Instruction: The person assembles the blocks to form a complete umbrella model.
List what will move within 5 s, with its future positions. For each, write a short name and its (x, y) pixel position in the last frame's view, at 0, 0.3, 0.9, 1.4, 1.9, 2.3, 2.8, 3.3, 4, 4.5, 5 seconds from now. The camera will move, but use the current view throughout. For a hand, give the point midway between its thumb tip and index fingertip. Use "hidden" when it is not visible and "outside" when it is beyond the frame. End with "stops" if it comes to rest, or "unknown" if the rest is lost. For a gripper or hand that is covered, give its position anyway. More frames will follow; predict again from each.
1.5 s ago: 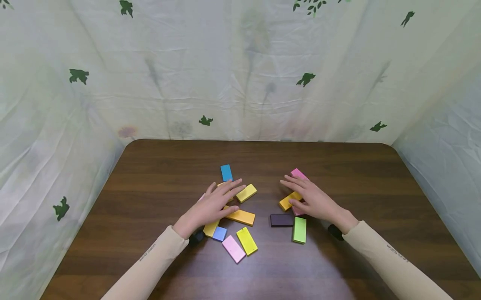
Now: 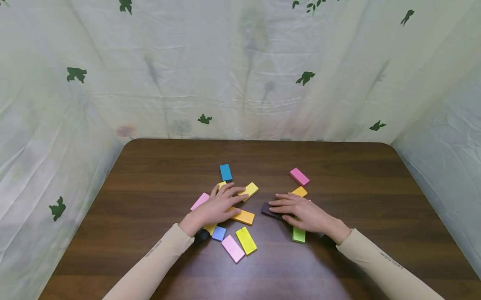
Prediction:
pale yellow block: (250, 191) (249, 192) (255, 191) (255, 191) (258, 191) (258, 191) (261, 190) stops
left hand: (238, 204) (234, 201) (241, 201) (239, 196) (243, 196) (242, 195) (245, 196) (245, 195) (244, 193) stops

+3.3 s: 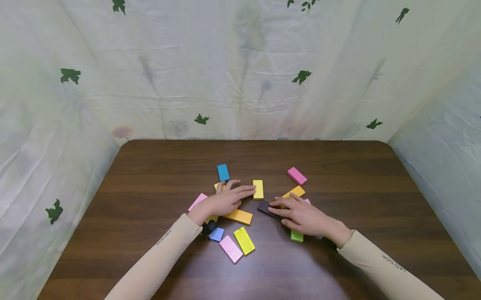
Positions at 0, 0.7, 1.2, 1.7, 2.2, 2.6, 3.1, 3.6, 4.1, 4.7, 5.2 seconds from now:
right hand: (268, 216) (264, 210) (261, 212) (260, 211) stops

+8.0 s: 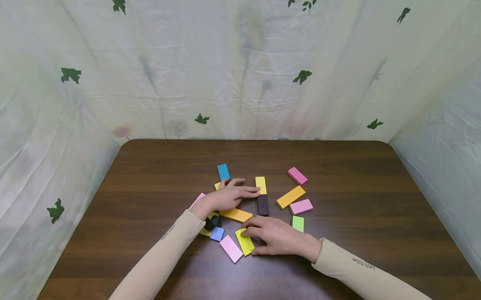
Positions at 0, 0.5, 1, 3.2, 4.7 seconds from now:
bright yellow block: (245, 242) (252, 240) (266, 233) (266, 228) (266, 227)
right hand: (239, 244) (246, 242) (260, 235) (259, 231) (274, 204)

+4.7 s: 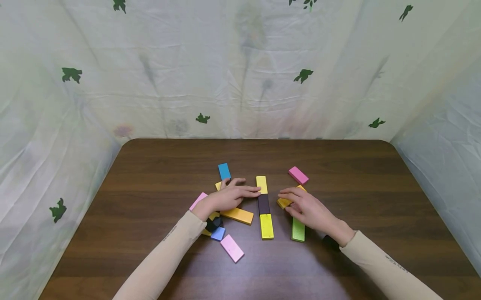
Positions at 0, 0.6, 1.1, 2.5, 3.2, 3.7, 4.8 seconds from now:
long orange block: (289, 198) (291, 197) (292, 197) (289, 192) (281, 178) (277, 172) (273, 171)
right hand: (275, 204) (289, 194) (291, 194) (287, 193) (279, 179) (274, 173) (271, 171)

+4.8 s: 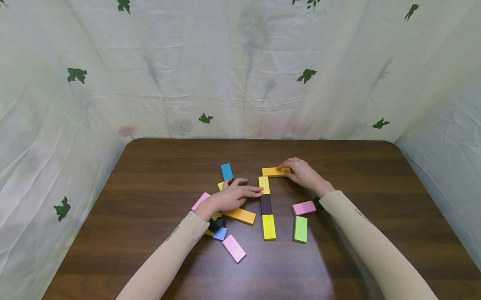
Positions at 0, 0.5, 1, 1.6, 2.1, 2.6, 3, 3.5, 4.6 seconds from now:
long orange block: (240, 215) (240, 215) (240, 215) (240, 215) (240, 215) (240, 215) (240, 215) (241, 216) (243, 196)
right hand: (273, 171) (274, 173) (279, 177) (278, 179) (268, 181) stops

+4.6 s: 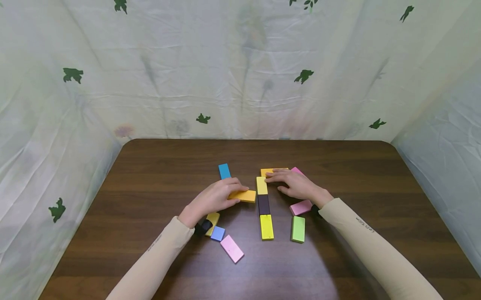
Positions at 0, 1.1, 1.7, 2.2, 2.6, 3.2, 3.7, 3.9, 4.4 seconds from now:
long orange block: (241, 196) (245, 172) (247, 169) (249, 173) (249, 173) (250, 174) stops
left hand: (237, 195) (239, 171) (243, 169) (244, 171) (246, 173) (246, 177) (248, 180) stops

